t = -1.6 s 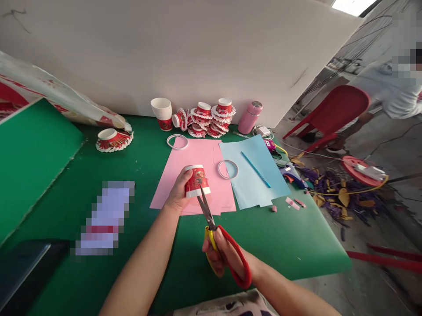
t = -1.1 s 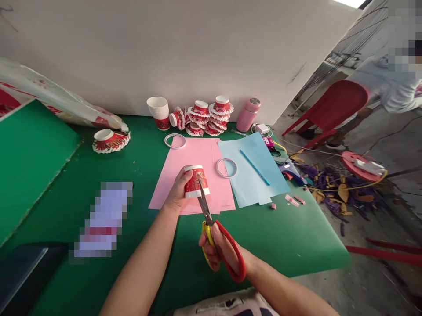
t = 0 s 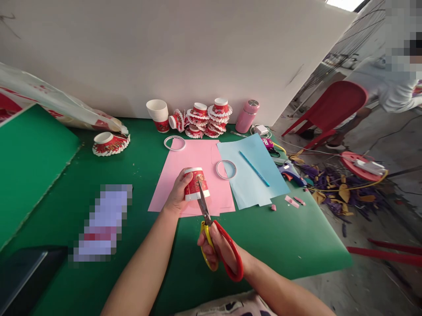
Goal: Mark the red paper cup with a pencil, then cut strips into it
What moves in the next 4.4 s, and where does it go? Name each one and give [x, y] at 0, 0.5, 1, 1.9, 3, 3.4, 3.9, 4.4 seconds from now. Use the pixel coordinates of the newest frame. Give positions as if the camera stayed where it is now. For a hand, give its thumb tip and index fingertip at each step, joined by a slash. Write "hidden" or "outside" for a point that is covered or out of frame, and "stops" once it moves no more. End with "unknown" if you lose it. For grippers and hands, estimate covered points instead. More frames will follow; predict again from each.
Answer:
right hand: [213, 221]/[201, 243] [213, 220]/[201, 243] [214, 220]/[201, 243] [214, 222]/[200, 244] [213, 224]/[205, 248] [213, 223]/[204, 247] [213, 223]/[208, 251] [213, 225]/[208, 250]

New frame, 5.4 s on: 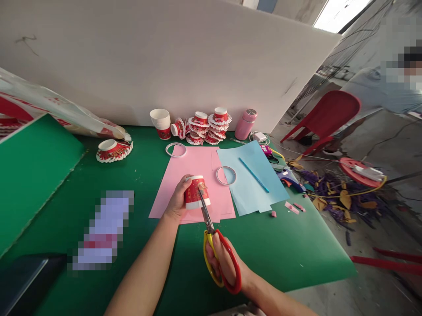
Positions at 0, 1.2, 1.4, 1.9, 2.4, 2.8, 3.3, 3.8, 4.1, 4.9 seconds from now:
scissors with red and yellow handles: [212, 233] [212, 231] [213, 240] [230, 240] [233, 246] [220, 245] [214, 238] [212, 234] stops
left hand: [193, 178]/[194, 179] [194, 178]/[196, 173] [186, 174]/[192, 173] [183, 173]/[192, 174] [186, 174]/[194, 174] [191, 177]/[196, 177] [194, 180]/[196, 178] stops
right hand: [215, 230]/[210, 257] [213, 230]/[212, 256] [214, 240]/[216, 265] [222, 254]/[222, 259] [236, 244]/[221, 267] [223, 239]/[212, 267] [216, 233]/[203, 257] [214, 229]/[201, 254] stops

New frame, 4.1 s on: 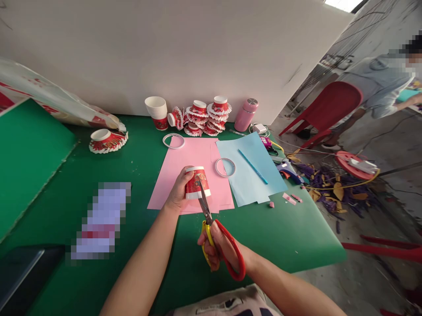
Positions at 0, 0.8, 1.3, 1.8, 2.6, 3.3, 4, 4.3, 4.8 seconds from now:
right hand: [214, 219]/[200, 243] [214, 217]/[199, 241] [214, 218]/[199, 242] [217, 217]/[202, 242] [216, 221]/[204, 244] [212, 220]/[207, 246] [213, 223]/[211, 247] [214, 220]/[208, 244] [214, 220]/[207, 245]

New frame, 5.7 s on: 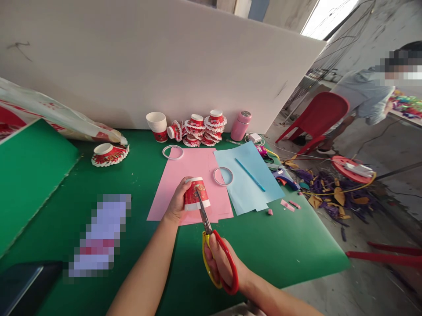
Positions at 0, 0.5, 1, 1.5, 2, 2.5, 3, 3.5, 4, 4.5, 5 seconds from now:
red paper cup: [196, 193] [197, 193] [187, 188] [191, 189] [191, 188] [196, 191] stops
scissors with red and yellow handles: [210, 233] [209, 232] [224, 243] [231, 241] [224, 249] [216, 240] [213, 235] stops
left hand: [192, 181]/[194, 180] [192, 179]/[195, 175] [178, 173]/[188, 175] [183, 175]/[190, 176] [182, 173]/[192, 174] [192, 178]/[195, 177] [193, 180]/[194, 179] stops
right hand: [212, 230]/[208, 258] [213, 229]/[209, 257] [213, 253]/[224, 269] [228, 258]/[216, 258] [224, 250]/[213, 268] [216, 235]/[206, 260] [215, 230]/[203, 255] [216, 228]/[202, 253] stops

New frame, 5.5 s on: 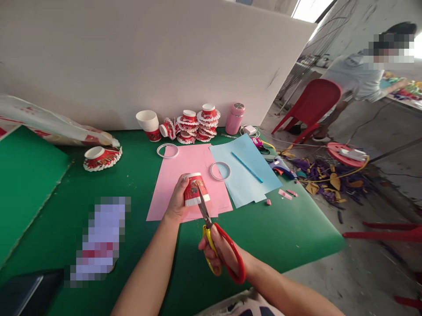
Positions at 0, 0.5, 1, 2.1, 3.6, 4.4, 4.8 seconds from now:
right hand: [214, 221]/[202, 247] [215, 222]/[202, 247] [214, 221]/[202, 248] [214, 225]/[206, 249] [211, 225]/[211, 252] stops

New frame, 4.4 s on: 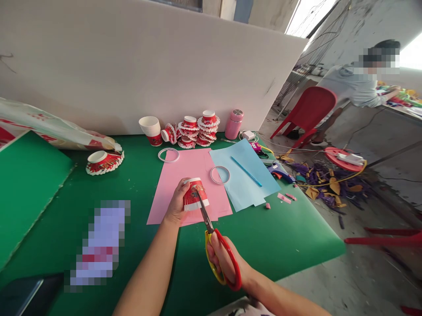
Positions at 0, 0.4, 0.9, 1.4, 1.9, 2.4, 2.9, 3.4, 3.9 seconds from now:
red paper cup: [194, 194] [195, 194] [195, 194] [195, 194] [195, 194] [195, 195] [196, 195] [194, 193] [186, 189]
scissors with red and yellow handles: [212, 233] [212, 232] [211, 233] [212, 234] [213, 234] [212, 234] [212, 234] [212, 233] [223, 231]
left hand: [191, 181]/[192, 181] [191, 181]/[192, 181] [191, 181]/[192, 182] [191, 181]/[193, 182] [192, 182]/[193, 182] [193, 181]/[193, 182] [193, 183]/[193, 183] [188, 179]/[192, 179] [174, 175]/[185, 176]

